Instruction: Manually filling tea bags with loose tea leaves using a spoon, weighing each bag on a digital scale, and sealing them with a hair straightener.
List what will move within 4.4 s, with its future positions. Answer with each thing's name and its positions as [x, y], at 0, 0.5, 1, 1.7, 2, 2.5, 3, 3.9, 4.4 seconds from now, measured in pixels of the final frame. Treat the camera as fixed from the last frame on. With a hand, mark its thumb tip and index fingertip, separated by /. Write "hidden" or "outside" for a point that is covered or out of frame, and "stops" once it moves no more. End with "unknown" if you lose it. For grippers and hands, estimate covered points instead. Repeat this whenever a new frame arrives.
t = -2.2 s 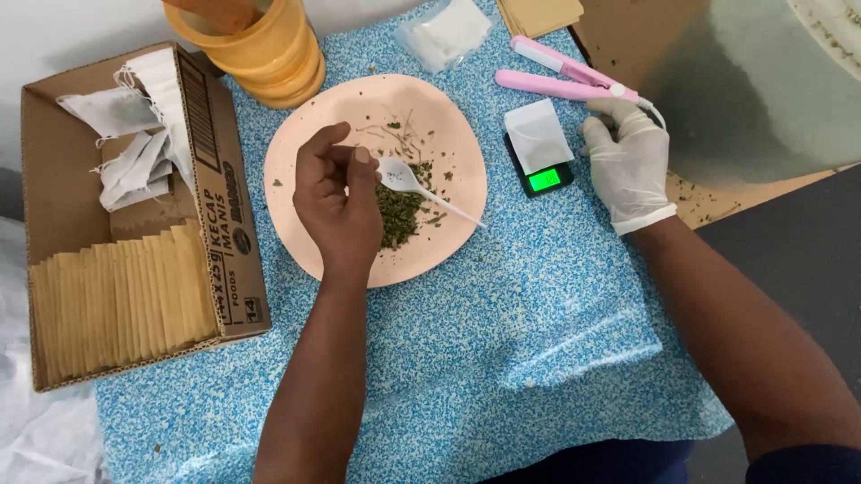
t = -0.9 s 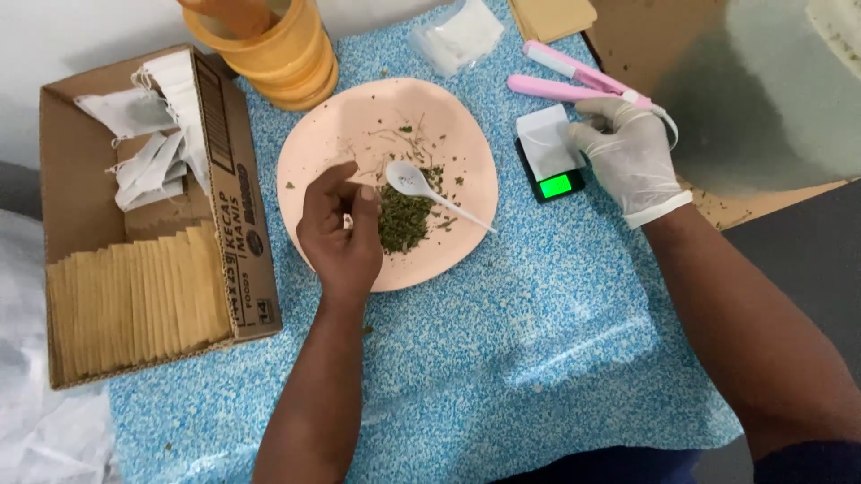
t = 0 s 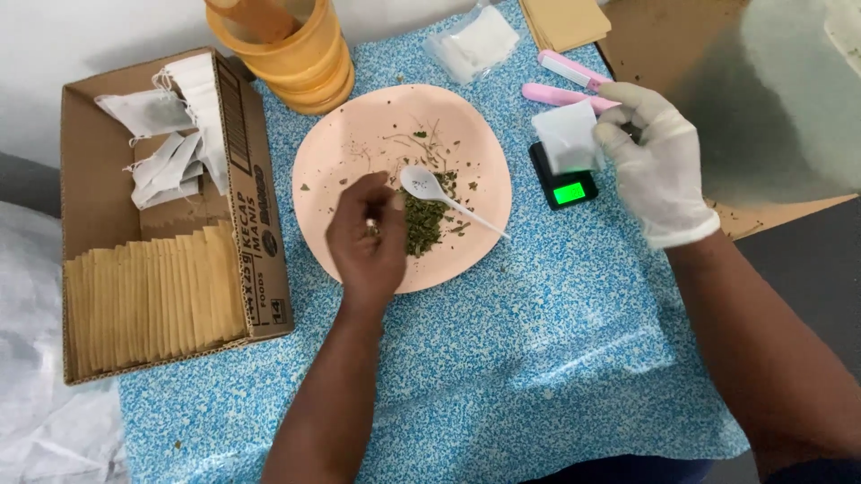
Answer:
white tea bag: [568, 137] [459, 198] [406, 176] [411, 178] [410, 179] [411, 180] [413, 180] [414, 180] [434, 190]
left hand: [396, 202]/[387, 180] [458, 225]/[436, 177] [403, 197]/[389, 177] [406, 200]/[391, 178] [409, 202]/[392, 178] [409, 201]/[394, 178] [412, 201]/[397, 180] [412, 202]/[397, 180] [435, 212]/[417, 188]
right hand: [597, 129]/[597, 87] [484, 196]/[490, 145] [576, 159]/[566, 140] [577, 161]/[561, 150] [576, 161]/[561, 151] [575, 160]/[561, 151] [637, 134]/[592, 161] [601, 149]/[585, 171] [585, 172]/[574, 151]

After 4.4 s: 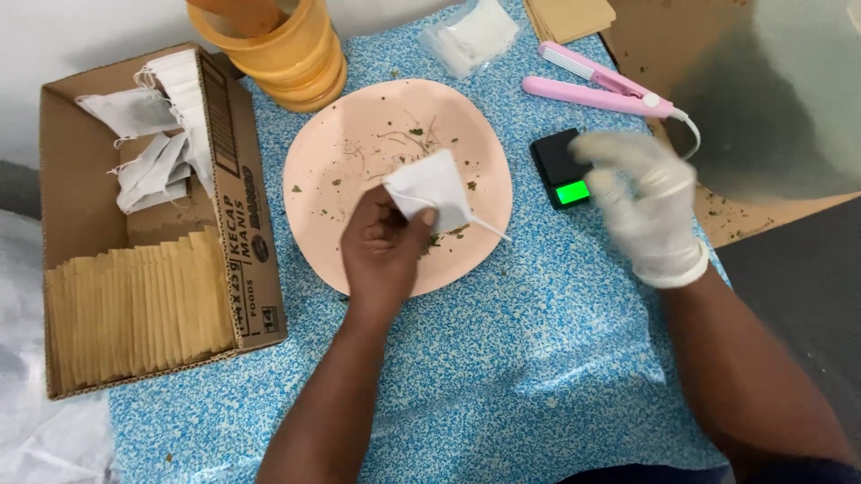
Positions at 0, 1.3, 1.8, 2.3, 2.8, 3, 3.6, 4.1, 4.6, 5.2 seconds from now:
white tea bag: [430, 191] [577, 121] [561, 139] stops
left hand: [431, 215]/[412, 190] [436, 220]/[422, 185] [435, 220]/[421, 184] [428, 219]/[413, 183] [414, 213]/[398, 181] stops
right hand: [590, 172]/[578, 149] [600, 150]/[604, 134] [587, 159]/[588, 149] [612, 139]/[604, 132] [619, 136]/[612, 131] [619, 136]/[611, 132] [620, 136]/[610, 136] [618, 137]/[611, 134] [617, 137]/[609, 136] [586, 154]/[592, 139]

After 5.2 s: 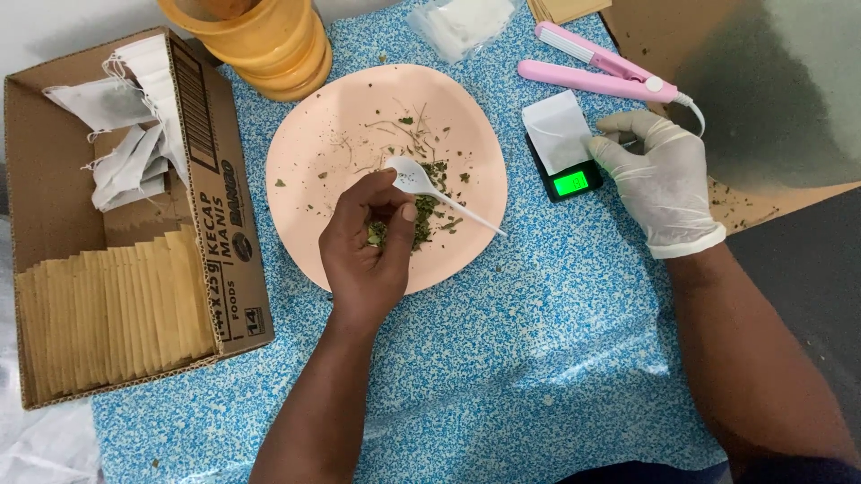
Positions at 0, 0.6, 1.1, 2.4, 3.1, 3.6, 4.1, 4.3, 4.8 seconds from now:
white tea bag: [558, 132] [567, 111] [450, 202] [342, 177] [356, 182] [363, 182] [367, 178] [375, 165] [387, 164]
white plastic spoon: [441, 196] [441, 196] [441, 196] [428, 169] [411, 137] [422, 136] [422, 147] [426, 138] [429, 143]
left hand: [407, 211]/[391, 175] [407, 210]/[392, 176] [451, 229]/[428, 171] [311, 176]/[318, 169] [323, 188]/[334, 189] [331, 190]/[333, 206] [351, 200]/[325, 141] [357, 202]/[320, 142] [368, 204]/[350, 157]
right hand: [586, 142]/[592, 126] [597, 134]/[611, 102] [483, 225]/[494, 181] [463, 187]/[459, 179] [442, 136]/[442, 115] [448, 134]/[445, 113] [438, 144]/[447, 143] [454, 134]/[470, 145] [452, 138]/[448, 128]

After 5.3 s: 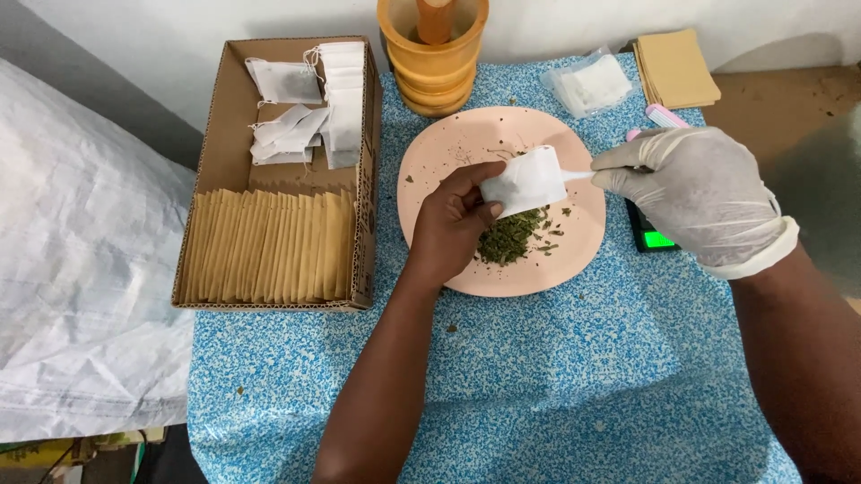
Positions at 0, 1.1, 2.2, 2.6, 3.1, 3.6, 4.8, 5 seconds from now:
white tea bag: [523, 183] [522, 184] [521, 184] [518, 186] [516, 184] [499, 169] [508, 178] [514, 178]
white plastic spoon: [576, 175] [577, 179] [579, 182] [577, 185] [581, 182] [598, 171] [546, 215] [546, 215]
left hand: [500, 209]/[500, 166] [499, 207]/[500, 167] [499, 207]/[498, 165] [498, 206]/[495, 164] [494, 203]/[492, 162] [483, 196]/[466, 147] [510, 197]/[497, 154] [493, 191]/[491, 155]
right hand: [597, 182]/[592, 169] [601, 183]/[594, 177] [606, 188]/[599, 179] [603, 193]/[595, 183] [604, 189]/[596, 182] [623, 183]/[619, 164] [530, 168]/[535, 161] [531, 166]/[539, 162]

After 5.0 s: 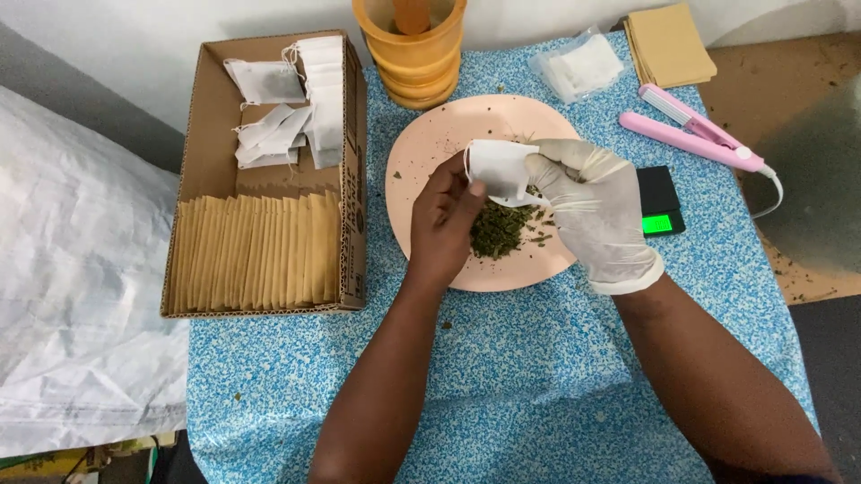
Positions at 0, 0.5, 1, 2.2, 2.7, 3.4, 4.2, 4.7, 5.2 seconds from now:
white tea bag: [500, 169] [508, 180] [500, 185] [482, 183] [490, 187] [548, 213] [527, 211] [528, 211] [552, 222]
left hand: [478, 184]/[476, 147] [471, 180]/[475, 166] [488, 184]/[477, 165] [471, 181]/[460, 162] [486, 190]/[468, 166] [543, 213]/[524, 181] [534, 212]/[512, 183] [535, 214]/[512, 183] [556, 226]/[540, 193]
right hand: [517, 157]/[525, 152] [536, 157]/[538, 159] [565, 153]/[558, 141] [684, 193]/[652, 181] [684, 188]/[657, 164] [562, 253]/[577, 188] [719, 207]/[703, 172] [698, 215]/[688, 182] [586, 244]/[590, 190]

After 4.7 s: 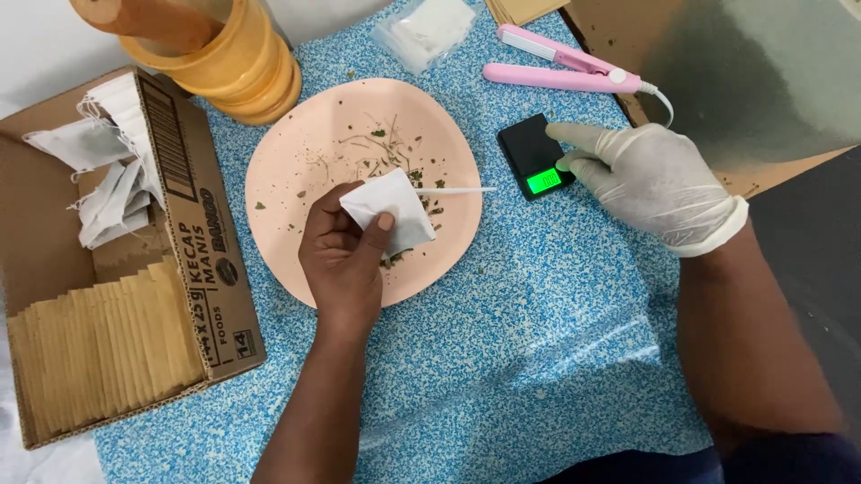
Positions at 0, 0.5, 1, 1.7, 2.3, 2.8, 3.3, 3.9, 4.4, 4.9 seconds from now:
white tea bag: [390, 212] [416, 218] [506, 134] [530, 132] stops
left hand: [388, 218]/[358, 189] [414, 225]/[388, 192] [380, 216]/[352, 180] stops
right hand: [570, 163]/[554, 128] [453, 235]/[441, 173] [527, 162]/[521, 88] [554, 144]/[558, 83] [583, 108]/[569, 84] [581, 111]/[571, 81] stops

